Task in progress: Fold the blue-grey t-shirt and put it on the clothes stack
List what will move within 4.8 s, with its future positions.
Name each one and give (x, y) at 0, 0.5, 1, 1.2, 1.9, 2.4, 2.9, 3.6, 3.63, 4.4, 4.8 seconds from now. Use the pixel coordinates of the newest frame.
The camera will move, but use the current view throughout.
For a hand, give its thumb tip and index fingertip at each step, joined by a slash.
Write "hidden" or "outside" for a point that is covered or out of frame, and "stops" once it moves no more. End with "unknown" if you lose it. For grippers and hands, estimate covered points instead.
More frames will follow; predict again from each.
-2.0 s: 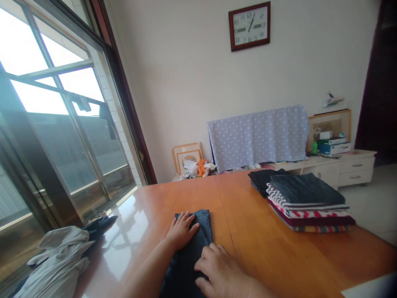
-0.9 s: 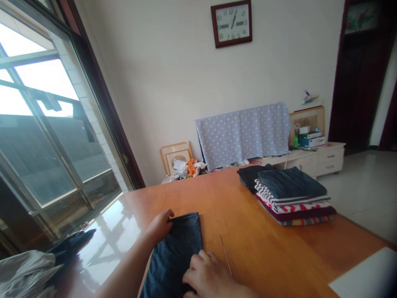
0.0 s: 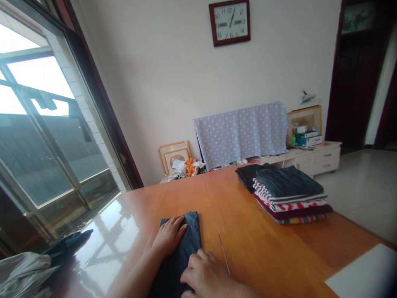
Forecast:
blue-grey t-shirt: (178, 255) (171, 288) (170, 293) (169, 292) (171, 293) outside (164, 288) (161, 294) outside (180, 276) (181, 270)
left hand: (186, 226)/(186, 219) (168, 249)/(170, 236) outside/(169, 263) (167, 291)/(170, 262) (169, 285)/(174, 265) outside outside outside outside (163, 247)/(161, 256) (161, 242)/(160, 255)
right hand: outside/(183, 284) (192, 271)/(188, 270) (199, 295)/(196, 295) (197, 279)/(193, 281) (202, 281)/(196, 283) outside outside outside outside (196, 234)/(197, 242) (199, 237)/(200, 225)

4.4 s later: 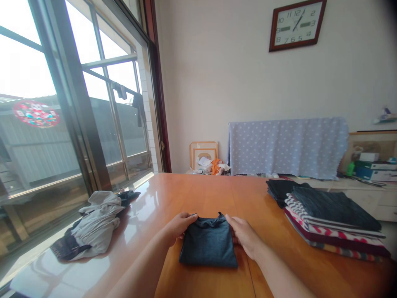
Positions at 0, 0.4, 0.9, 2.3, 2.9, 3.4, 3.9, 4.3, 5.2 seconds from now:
left hand: (199, 216)/(195, 223) (197, 213)/(194, 223) (205, 226)/(208, 222) (198, 226)/(195, 216) (180, 247)/(178, 255) (179, 260)/(183, 247) (178, 250)/(181, 248) (199, 237)/(202, 224) (202, 239)/(200, 225)
right hand: (225, 217)/(224, 225) (226, 222)/(225, 214) (220, 227)/(214, 222) (218, 233)/(221, 219) (207, 224)/(204, 220) (191, 219)/(191, 221) (206, 204)/(206, 210) (209, 224)/(211, 217) (206, 233)/(212, 219)

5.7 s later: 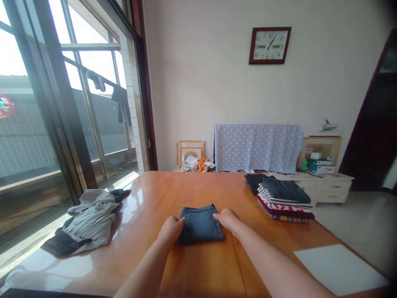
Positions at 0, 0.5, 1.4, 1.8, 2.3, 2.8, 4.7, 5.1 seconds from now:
blue-grey t-shirt: (200, 224) (199, 224) (249, 191) (288, 175) (289, 184) (277, 162) (264, 174) (263, 173)
left hand: (184, 218)/(180, 226) (187, 224)/(185, 222) (234, 184)/(224, 173) (273, 170)/(266, 159) (278, 178)/(266, 170) (267, 159)/(257, 152) (256, 172)/(252, 169) (254, 172)/(255, 166)
right hand: (214, 216)/(220, 221) (208, 221)/(210, 219) (264, 187)/(265, 186) (301, 172)/(301, 169) (303, 183)/(302, 181) (286, 160)/(287, 158) (274, 175)/(272, 171) (269, 177)/(265, 175)

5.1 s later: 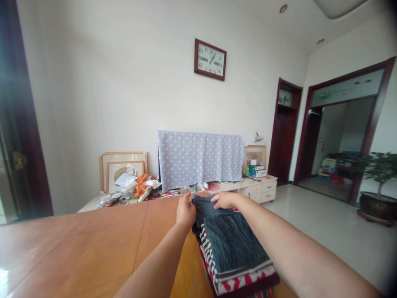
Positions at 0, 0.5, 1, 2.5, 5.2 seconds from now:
blue-grey t-shirt: (207, 207) (202, 205) (207, 208) (198, 223) (198, 223)
left hand: (196, 206)/(197, 194) (204, 212)/(205, 207) (188, 203)/(190, 201) unknown
right hand: (217, 209)/(212, 206) (208, 214)/(204, 209) unknown

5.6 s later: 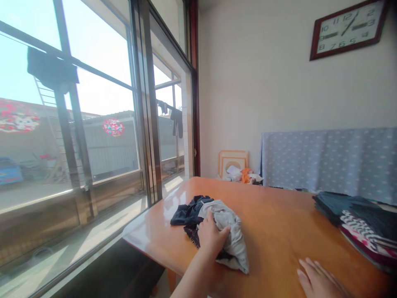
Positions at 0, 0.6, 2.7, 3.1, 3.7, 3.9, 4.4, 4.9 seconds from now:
light grey garment with dark trim: (222, 233) (232, 240) (235, 235) (235, 235) (235, 235) (235, 235) (236, 235) (245, 248)
dark navy garment: (189, 211) (189, 211) (182, 204) (177, 206) (168, 206) stops
left hand: (226, 228)/(213, 215) (284, 264)/(286, 252) (173, 207)/(164, 203) (190, 216)/(191, 216) (189, 210)/(183, 209) (202, 211)/(196, 208) (252, 252)/(240, 229) (263, 271)/(249, 242)

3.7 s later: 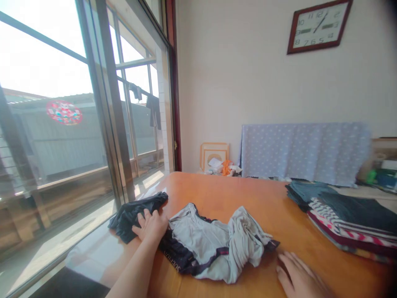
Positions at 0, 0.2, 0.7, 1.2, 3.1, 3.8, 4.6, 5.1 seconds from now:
light grey garment with dark trim: (214, 242) (214, 242) (218, 243) (228, 265) (257, 284) (261, 294) outside (260, 289)
left hand: (164, 215)/(157, 214) (179, 215)/(173, 211) (235, 257)/(222, 231) (246, 280)/(231, 246) unknown
right hand: (283, 271)/(279, 258) (283, 269)/(278, 255) (285, 268)/(278, 254) (268, 263)/(269, 234) outside outside/(303, 289) outside (284, 271)/(279, 261)

